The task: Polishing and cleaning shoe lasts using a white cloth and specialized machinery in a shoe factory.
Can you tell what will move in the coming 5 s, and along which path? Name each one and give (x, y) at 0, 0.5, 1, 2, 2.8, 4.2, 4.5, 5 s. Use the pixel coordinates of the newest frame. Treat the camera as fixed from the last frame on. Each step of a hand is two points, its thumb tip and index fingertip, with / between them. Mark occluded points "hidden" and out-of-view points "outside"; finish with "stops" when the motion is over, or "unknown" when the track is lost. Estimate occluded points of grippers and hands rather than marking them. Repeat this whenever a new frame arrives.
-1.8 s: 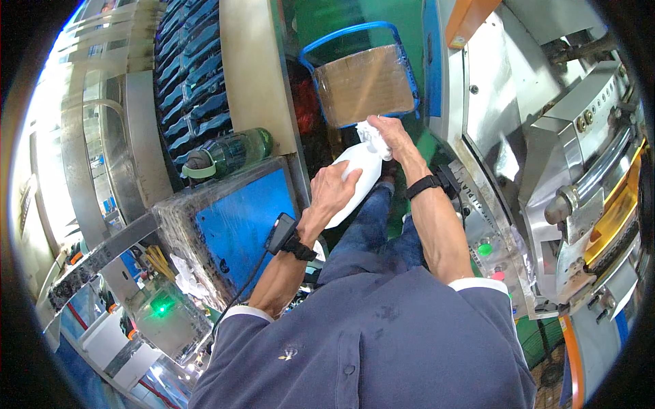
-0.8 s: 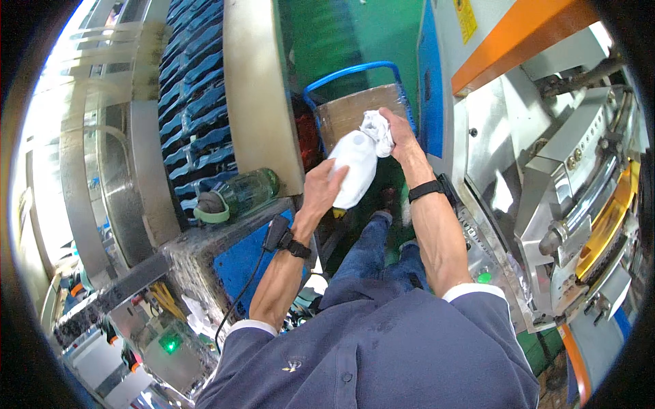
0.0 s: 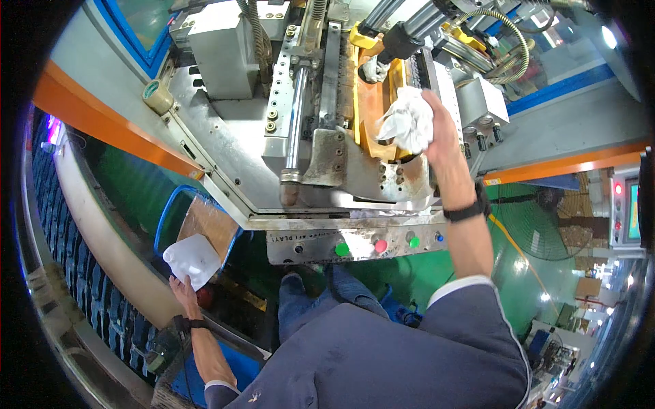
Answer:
crumpled white cloth: (408, 120) (370, 78) (365, 116) hidden (388, 131) (369, 140) (376, 76) (375, 141)
left hand: (184, 277)/(175, 273) (268, 346)/(269, 351) (295, 346)/(295, 347) (310, 355)/(313, 357) (310, 345)/(313, 344) (301, 342)/(297, 340) (300, 349)/(302, 350) (305, 346)/(304, 345)
right hand: (420, 92)/(403, 92) (371, 89)/(364, 73) (378, 122)/(365, 111) (392, 95)/(382, 88) (399, 121)/(389, 122) (384, 134)/(376, 137) (385, 79)/(381, 74) (377, 126)/(370, 124)

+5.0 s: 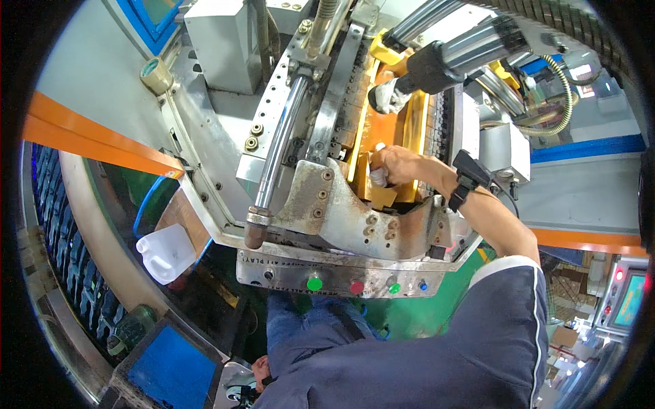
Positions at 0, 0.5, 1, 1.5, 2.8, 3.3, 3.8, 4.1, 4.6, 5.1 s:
crumpled white cloth: (379, 170) (382, 157) (377, 270) (245, 388) (289, 343) (399, 300) (366, 284) (330, 301) (267, 292) (281, 309)
left hand: (266, 358)/(266, 356) (261, 349)/(261, 347) (348, 332)/(306, 304) (260, 397)/(228, 381) (315, 362)/(282, 352) (396, 336)/(392, 321) (219, 319)/(210, 314) (172, 286)/(168, 285) (250, 367)/(248, 370) (223, 356)/(217, 364)
right hand: (384, 154)/(377, 150) (394, 155)/(381, 148) (412, 277)/(396, 233) (257, 393)/(224, 376) (288, 331)/(273, 317) (420, 284)/(392, 263) (392, 270)/(367, 252) (352, 284)/(334, 268) (268, 282)/(255, 267) (276, 309)/(258, 283)

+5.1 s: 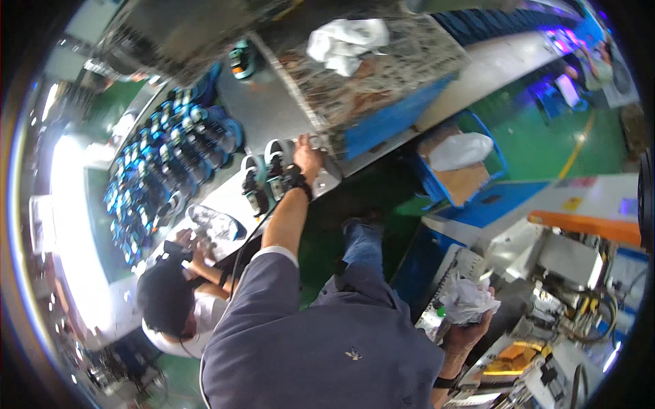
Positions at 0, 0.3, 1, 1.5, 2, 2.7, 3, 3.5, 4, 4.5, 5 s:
white plastic jug: (461, 151) (461, 151) (455, 152) (443, 154) (428, 145) (445, 136) (448, 131) stops
crumpled white cloth: (468, 301) (457, 320) (468, 303) (464, 292) (492, 299) (506, 359) (532, 330) (526, 335) (537, 330) (488, 393) (463, 374)
left hand: (319, 152)/(305, 137) (315, 158)/(308, 152) (481, 142)/(486, 133) (481, 149)/(484, 134) (492, 139)/(481, 139) (494, 148)/(482, 147) (437, 159)/(423, 163) (421, 182)/(412, 180) (419, 201)/(410, 198) (506, 361)/(498, 352) (455, 384)/(468, 378)
right hand: (493, 311)/(491, 288) (474, 332)/(475, 314) (482, 323)/(479, 308) (480, 306)/(472, 295) (496, 319)/(494, 309) (513, 363)/(513, 361) (526, 347)/(533, 343) (528, 345)/(537, 340) (531, 344)/(540, 339) (485, 400)/(499, 394) (453, 378)/(461, 368)

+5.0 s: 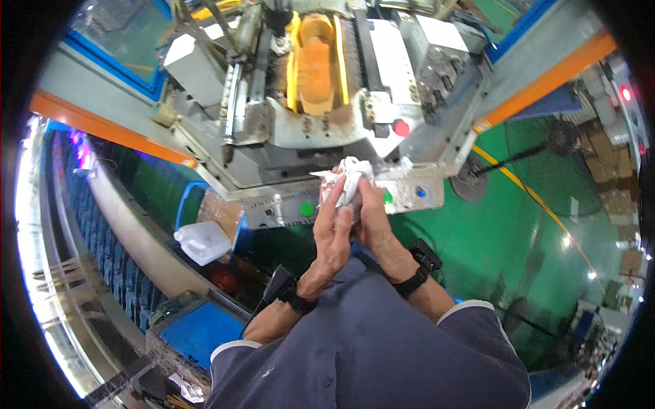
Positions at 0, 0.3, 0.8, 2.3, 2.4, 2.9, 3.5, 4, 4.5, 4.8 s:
crumpled white cloth: (346, 180) (397, 214) (487, 214) (479, 167) (487, 149) (398, 102) (379, 135) (388, 125) (478, 192) (501, 236)
left hand: (350, 208)/(343, 177) (409, 259)/(406, 225) (400, 206)/(402, 188) (477, 189)/(482, 164) (474, 195)/(479, 166) (343, 264)/(336, 257) (347, 284)/(341, 281) (342, 283)/(337, 279) (404, 260)/(402, 253) (436, 251)/(434, 244)
right hand: (364, 175)/(350, 167) (414, 207)/(393, 200) (508, 205)/(496, 194) (488, 160)/(469, 151) (500, 143)/(486, 132) (406, 90)/(400, 89) (389, 118)/(381, 115) (400, 120)/(395, 115) (486, 187)/(483, 181) (511, 233)/(509, 226)

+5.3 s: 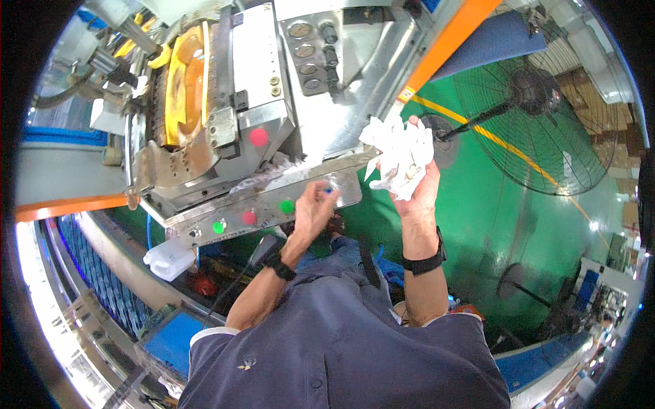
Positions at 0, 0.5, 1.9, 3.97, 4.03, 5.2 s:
crumpled white cloth: (400, 154) (353, 141) (305, 72) (535, 171) (536, 169) (556, 143)
left hand: (334, 195)/(324, 184) (353, 171)/(347, 140) (327, 241)/(314, 236) (496, 190)/(490, 175) (512, 189)/(508, 170) (562, 154)/(562, 142)
right hand: (422, 143)/(411, 121) (361, 125)/(340, 119) (315, 56)/(307, 59) (542, 169)/(538, 158) (543, 167)/(539, 155) (556, 140)/(547, 132)

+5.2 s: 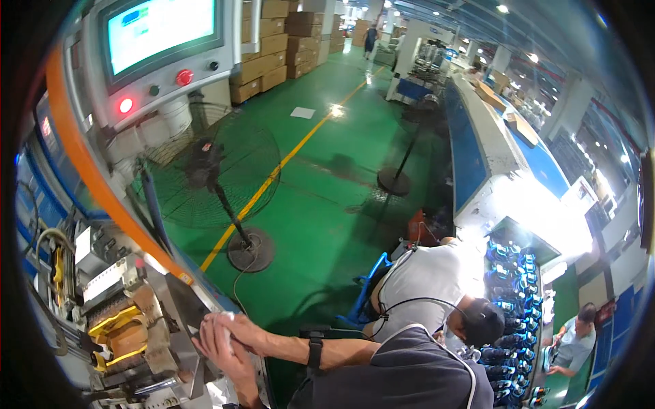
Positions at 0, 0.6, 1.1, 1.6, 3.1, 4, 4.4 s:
crumpled white cloth: (221, 327) (197, 312) (118, 337) (124, 376) (189, 254) (182, 294) (171, 323)
left hand: (234, 338)/(218, 320) (212, 325)/(185, 312) outside outside (239, 327)/(234, 326) (188, 309)/(176, 307) (194, 316)/(174, 316)
right hand: (218, 317)/(208, 322) (191, 297)/(182, 307) (107, 329)/(107, 335) (111, 370)/(111, 378) (176, 236)/(172, 248) (177, 280)/(168, 291) (175, 309)/(175, 321)

